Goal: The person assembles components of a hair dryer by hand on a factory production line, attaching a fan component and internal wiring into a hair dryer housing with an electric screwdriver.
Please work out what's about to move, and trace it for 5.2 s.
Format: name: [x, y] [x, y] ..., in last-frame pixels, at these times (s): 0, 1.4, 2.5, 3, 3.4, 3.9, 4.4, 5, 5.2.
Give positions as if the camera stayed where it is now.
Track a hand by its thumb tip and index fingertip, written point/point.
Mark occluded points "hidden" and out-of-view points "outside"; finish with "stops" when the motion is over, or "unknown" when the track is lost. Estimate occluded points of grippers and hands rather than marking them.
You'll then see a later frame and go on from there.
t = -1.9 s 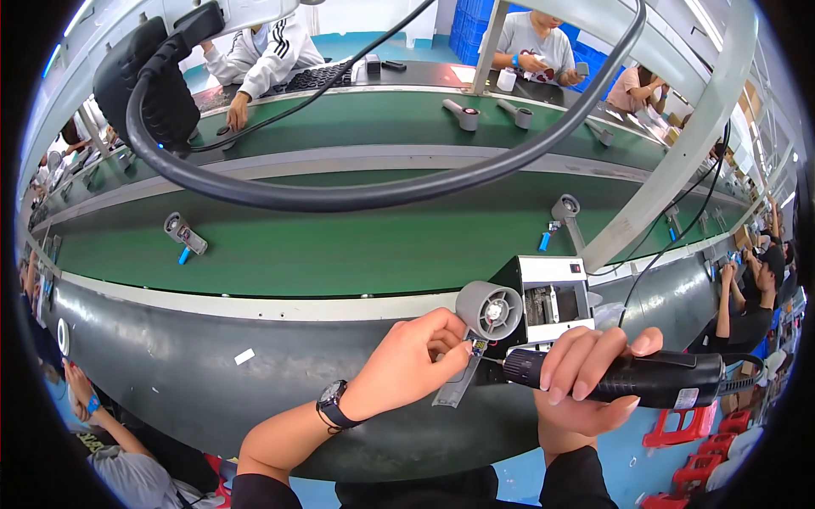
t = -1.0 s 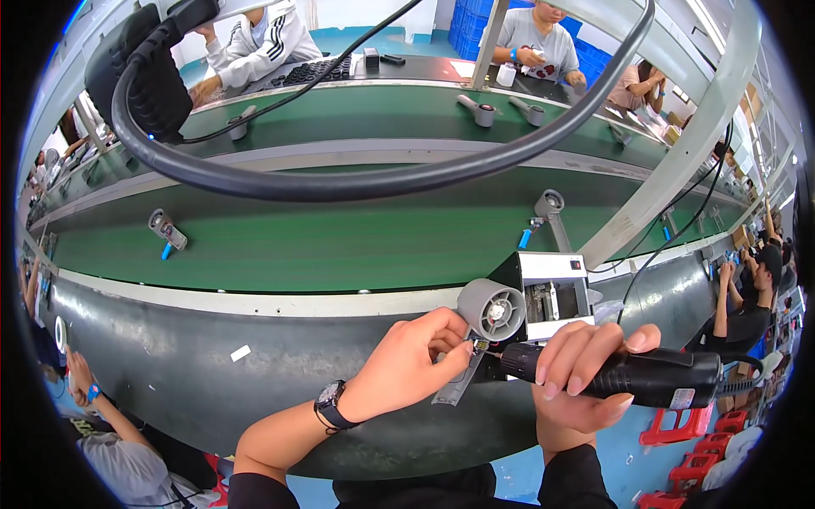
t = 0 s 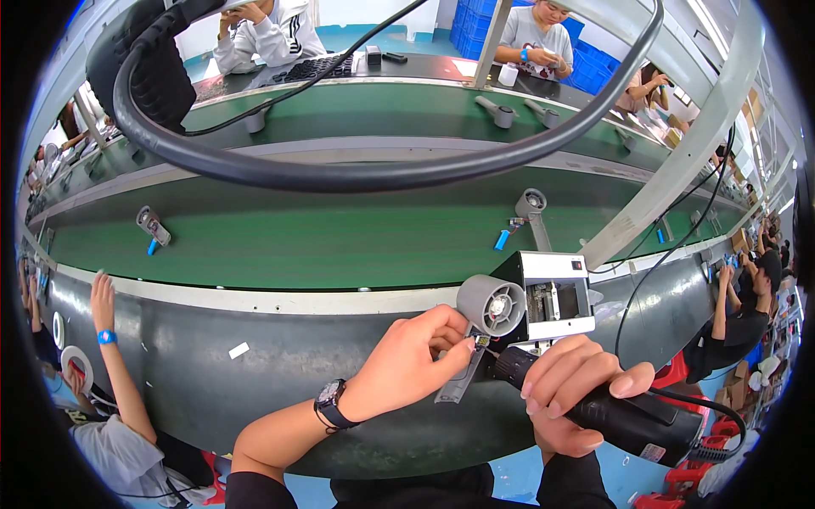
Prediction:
black electric screwdriver: [601, 405] [603, 393] [682, 350] [689, 353] [651, 309] [494, 286] [501, 277] [511, 279] [503, 279]
grey hair dryer housing with fan: [483, 327] [483, 322] [413, 219] [389, 224] stops
grey hair dryer housing with fan: [535, 216] [535, 216] [535, 216] [513, 224] [587, 225] [607, 228] [779, 251] stops
left hand: [471, 346]/[464, 339] [471, 343]/[462, 336] [363, 220]/[357, 209] [453, 227]/[442, 214] [449, 235]/[450, 241] [432, 250]/[441, 242] [424, 248]/[424, 224] [413, 241]/[422, 235] [417, 248]/[424, 238]
right hand: [586, 458]/[624, 378] [590, 445]/[607, 375] [698, 369]/[697, 310] [691, 373]/[685, 316] [622, 329]/[614, 285] [462, 298]/[459, 277] [486, 274]/[460, 259] [501, 270]/[470, 254] [492, 271]/[463, 256]

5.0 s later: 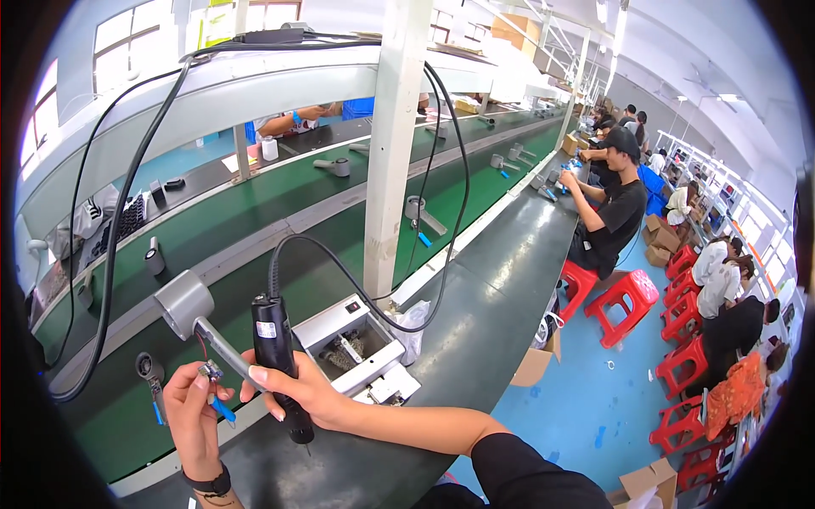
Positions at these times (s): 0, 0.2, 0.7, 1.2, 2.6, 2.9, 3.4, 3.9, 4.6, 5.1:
black electric screwdriver: [280, 365] [276, 368] [269, 376] [265, 385] [280, 384] [279, 386] [276, 388] [298, 364] [440, 365] [388, 342]
grey hair dryer housing with fan: [199, 323] [194, 329] [184, 346] [168, 348] [155, 367] [153, 372] [155, 377] [110, 391] [144, 393] [226, 391]
left hand: [197, 375]/[203, 366] [198, 380]/[202, 369] [197, 381]/[197, 371] [188, 378]/[189, 369] [206, 379]/[208, 372] [207, 376]/[210, 359] [207, 381]/[209, 361] [192, 391]/[184, 362] [211, 426]/[192, 398] [250, 423]/[244, 402]
right hand: [255, 368]/[241, 362] [251, 372]/[240, 366] [245, 388]/[236, 377] [242, 400]/[229, 374] [258, 405]/[244, 377] [260, 406]/[243, 380] [260, 398]/[243, 383] [276, 369]/[266, 351] [423, 374]/[422, 339] [385, 374]/[356, 339]

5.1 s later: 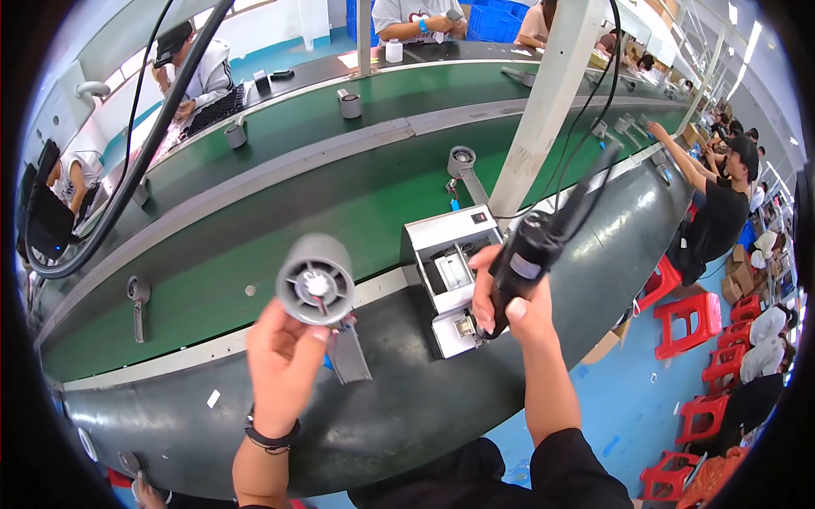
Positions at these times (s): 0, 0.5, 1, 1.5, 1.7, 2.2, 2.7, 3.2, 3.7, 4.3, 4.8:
black electric screwdriver: [518, 274] [549, 289] [485, 369] [466, 372] [464, 385] [452, 415] [456, 416] [446, 432] [437, 435] [435, 432] [437, 424]
grey hair dryer housing with fan: [325, 303] [395, 366] [399, 368] [398, 367] [398, 367] [398, 368] [404, 378] [403, 385] stops
left hand: [322, 331]/[322, 305] [387, 380]/[388, 374] [396, 380]/[394, 375] [396, 381]/[393, 376] [395, 380]/[393, 376] [394, 379]/[395, 378] [396, 386]/[401, 382] stops
right hand: [510, 310]/[477, 259] [555, 316]/[523, 258] [513, 395]/[482, 333] [474, 408]/[461, 338] [473, 421]/[458, 351] [441, 455]/[440, 396] [462, 465]/[453, 397] [458, 481]/[430, 420] [450, 490]/[418, 428] [450, 482]/[417, 420] [444, 471]/[428, 406]

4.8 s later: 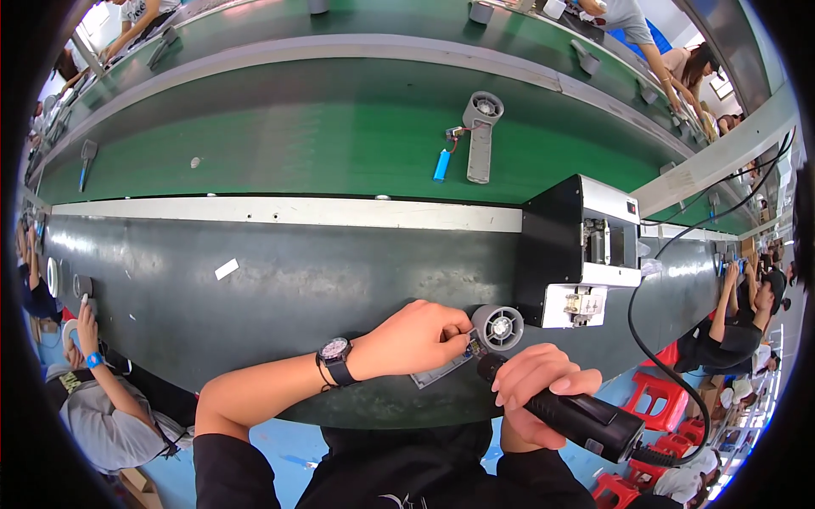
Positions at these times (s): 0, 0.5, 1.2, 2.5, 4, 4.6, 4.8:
black electric screwdriver: [563, 407] [550, 416] [558, 384] [545, 327] [501, 321] stops
grey hair dryer housing with fan: [480, 341] [463, 348] [443, 360] [248, 85] stops
grey hair dryer housing with fan: [481, 129] [481, 129] [481, 129] [446, 138] [530, 249] stops
left hand: [463, 341]/[465, 337] [466, 343]/[465, 338] [464, 341]/[465, 336] [395, 157]/[393, 165] [441, 279]/[449, 272] stops
right hand: [549, 458]/[561, 385] [524, 459]/[546, 386] [556, 431]/[558, 350] [543, 344]/[511, 302] [471, 336]/[461, 293] [463, 338]/[455, 294] [464, 336]/[455, 296]

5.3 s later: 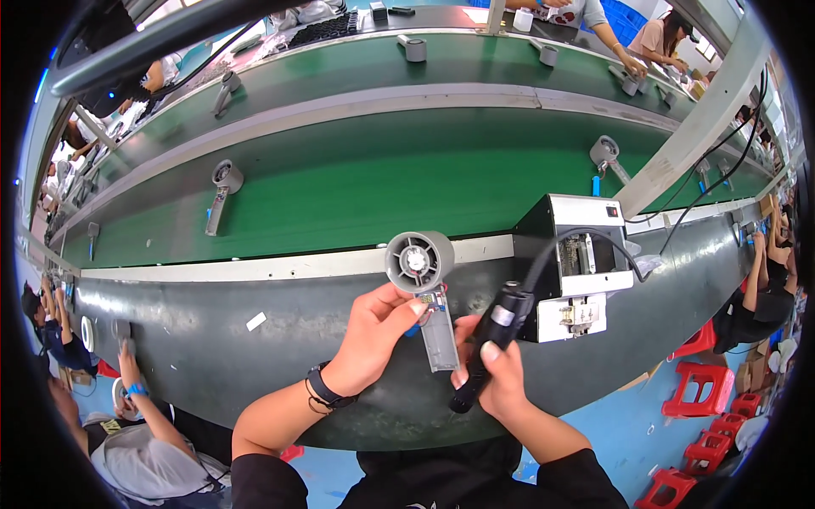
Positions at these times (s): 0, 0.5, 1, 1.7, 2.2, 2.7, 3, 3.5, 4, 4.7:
black electric screwdriver: [492, 346] [656, 377] [663, 348] [663, 329] [658, 305] [653, 304] [639, 352] [567, 381] [554, 379] [545, 395]
grey hair dryer housing with fan: [427, 286] [473, 336] [476, 335] [476, 335] [478, 334] [475, 335] [475, 336] [475, 340] [470, 342] [466, 342]
left hand: [421, 304]/[436, 294] [463, 347]/[463, 348] [462, 349]/[461, 349] [462, 350]/[460, 349] [465, 348]/[463, 348] [466, 349]/[463, 349] [465, 348]/[461, 349] stops
right hand: [486, 350]/[464, 324] [679, 407]/[676, 340] [680, 375]/[681, 308] [686, 350]/[673, 286] [651, 327]/[652, 258] [652, 323]/[652, 260] [649, 376]/[653, 303] [552, 422]/[567, 345] [537, 416]/[555, 339] [510, 424]/[533, 358]

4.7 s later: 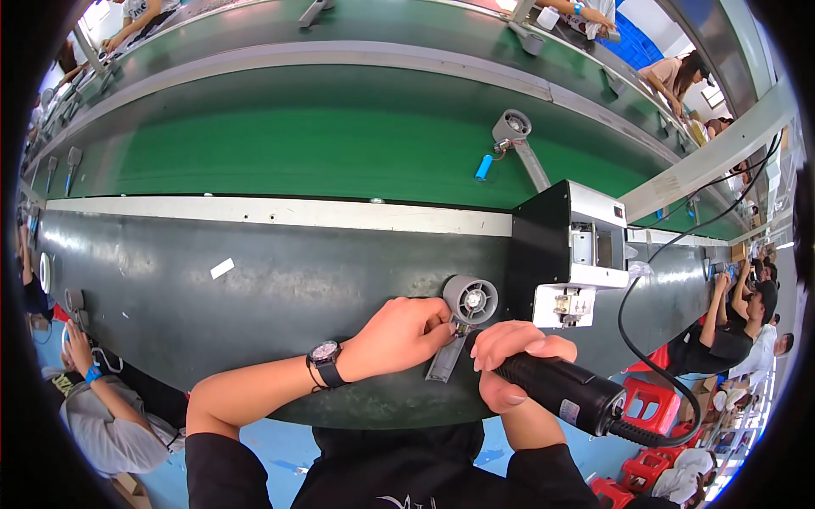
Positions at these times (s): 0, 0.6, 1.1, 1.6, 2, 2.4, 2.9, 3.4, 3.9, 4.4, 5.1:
black electric screwdriver: [550, 383] [591, 359] [563, 346] [515, 326] [503, 303] [489, 307] [505, 302] [485, 308] [480, 311] [476, 312] [627, 387]
grey hair dryer housing with fan: [463, 319] [457, 254] [403, 118] [379, 110] stops
grey hair dryer housing with fan: [520, 141] [520, 141] [520, 141] [487, 140] [498, 214] [496, 239] [517, 231] [490, 239] [485, 243] [481, 248] [480, 298]
left hand: [451, 329]/[440, 328] [428, 262]/[425, 262] [366, 110]/[361, 101] [459, 142]/[438, 150] [431, 228]/[432, 230] [438, 263]/[440, 251] [439, 280]/[454, 272] [430, 271]/[441, 267] [429, 267]/[435, 267] [441, 273]/[458, 268] [456, 306]/[454, 313]
right hand: [512, 412]/[540, 343] [591, 388]/[599, 325] [542, 373]/[535, 312] [484, 350]/[483, 303] [473, 321]/[476, 284] [467, 318]/[456, 283] [486, 310]/[475, 275] [462, 319]/[454, 281] [451, 329]/[445, 287] [453, 331]/[438, 294] [638, 418]/[646, 357]

